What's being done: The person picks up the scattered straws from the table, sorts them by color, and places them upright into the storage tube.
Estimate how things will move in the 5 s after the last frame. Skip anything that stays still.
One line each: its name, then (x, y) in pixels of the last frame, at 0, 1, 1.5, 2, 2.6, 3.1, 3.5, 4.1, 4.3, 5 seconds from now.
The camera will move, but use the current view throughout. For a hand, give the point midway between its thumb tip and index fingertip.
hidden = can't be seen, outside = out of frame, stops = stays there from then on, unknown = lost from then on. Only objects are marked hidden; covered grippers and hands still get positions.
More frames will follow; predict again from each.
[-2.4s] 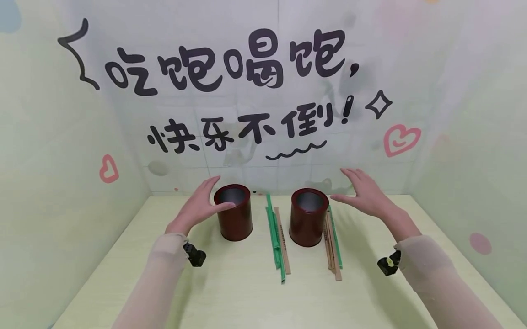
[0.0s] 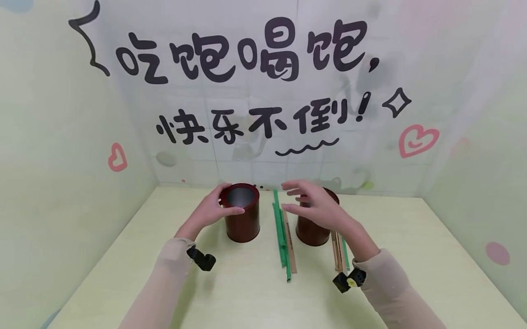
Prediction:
green wrapped straw: (279, 221) (279, 221) (279, 221) (279, 221) (278, 222) (274, 222) (273, 210) (288, 164) (289, 154) (256, 195)
right hand: (276, 197) (267, 215) (267, 221) (272, 221) (270, 238) (273, 236) (274, 230) (269, 194) (264, 184) (247, 181)

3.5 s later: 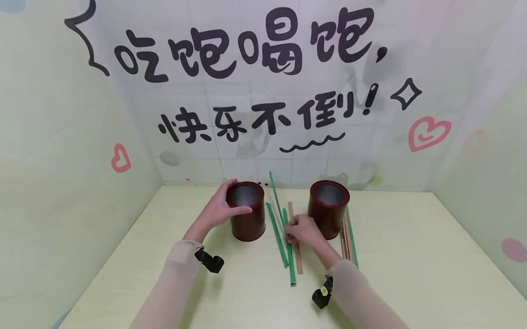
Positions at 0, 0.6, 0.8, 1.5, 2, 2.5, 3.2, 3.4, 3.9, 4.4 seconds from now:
green wrapped straw: (278, 208) (293, 161) (293, 151) (260, 194) stops
green wrapped straw: (277, 235) (277, 235) (277, 235) (277, 235) (277, 235) (277, 235) (275, 235) (276, 236) (276, 233) (278, 224)
right hand: (280, 229) (274, 192) (268, 183) (251, 179) (269, 184) (276, 205) (268, 235) (270, 237) (272, 236) (273, 228)

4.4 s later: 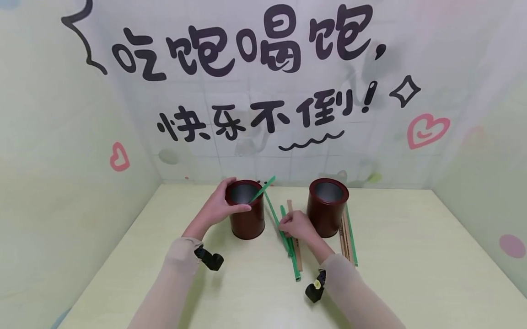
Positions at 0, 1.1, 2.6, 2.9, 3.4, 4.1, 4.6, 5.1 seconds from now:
green wrapped straw: (278, 222) (285, 167) (257, 188) stops
green wrapped straw: (290, 243) (290, 243) (290, 243) (290, 243) (290, 243) (288, 243) (286, 235) (285, 193)
right hand: (272, 226) (270, 179) (280, 216) (283, 229) (287, 239) (282, 245) (283, 236) (279, 204)

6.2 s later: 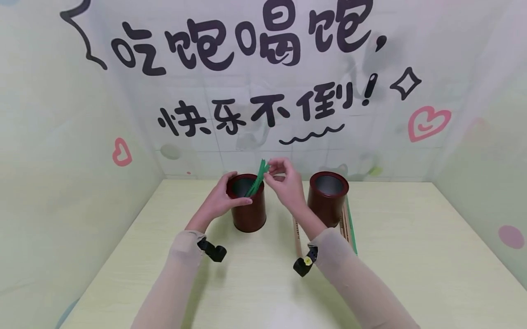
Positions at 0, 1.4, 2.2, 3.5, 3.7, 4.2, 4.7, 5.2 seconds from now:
green wrapped straw: (352, 227) (352, 227) (352, 227) (353, 223) (352, 221) (352, 214) (351, 217) (351, 218)
right hand: (260, 169) (360, 192) (350, 227) (345, 240) (345, 238) (346, 235) stops

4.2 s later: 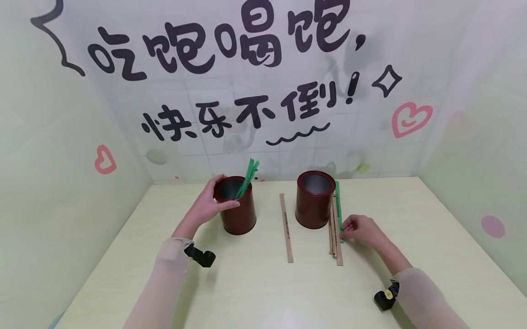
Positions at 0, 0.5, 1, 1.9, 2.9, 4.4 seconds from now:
green wrapped straw: (339, 212) (339, 215) (339, 216) (350, 180) (300, 134) (236, 175)
left hand: (224, 188) (224, 187) (224, 187) (224, 187) (223, 188) (220, 174)
right hand: (334, 233) (336, 230) (337, 232) (348, 207) (289, 174) (253, 172)

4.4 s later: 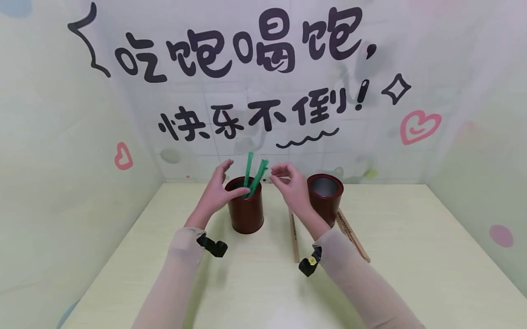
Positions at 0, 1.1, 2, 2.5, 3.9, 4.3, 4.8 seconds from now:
brown paper-wrapped straw: (353, 235) (353, 235) (353, 235) (353, 235) (356, 232) (356, 230) (360, 193)
left hand: (233, 173) (293, 159) (309, 182) (313, 185) (311, 188) unknown
right hand: (265, 173) (343, 177) (352, 194) (354, 200) (350, 237) (351, 234) (353, 206)

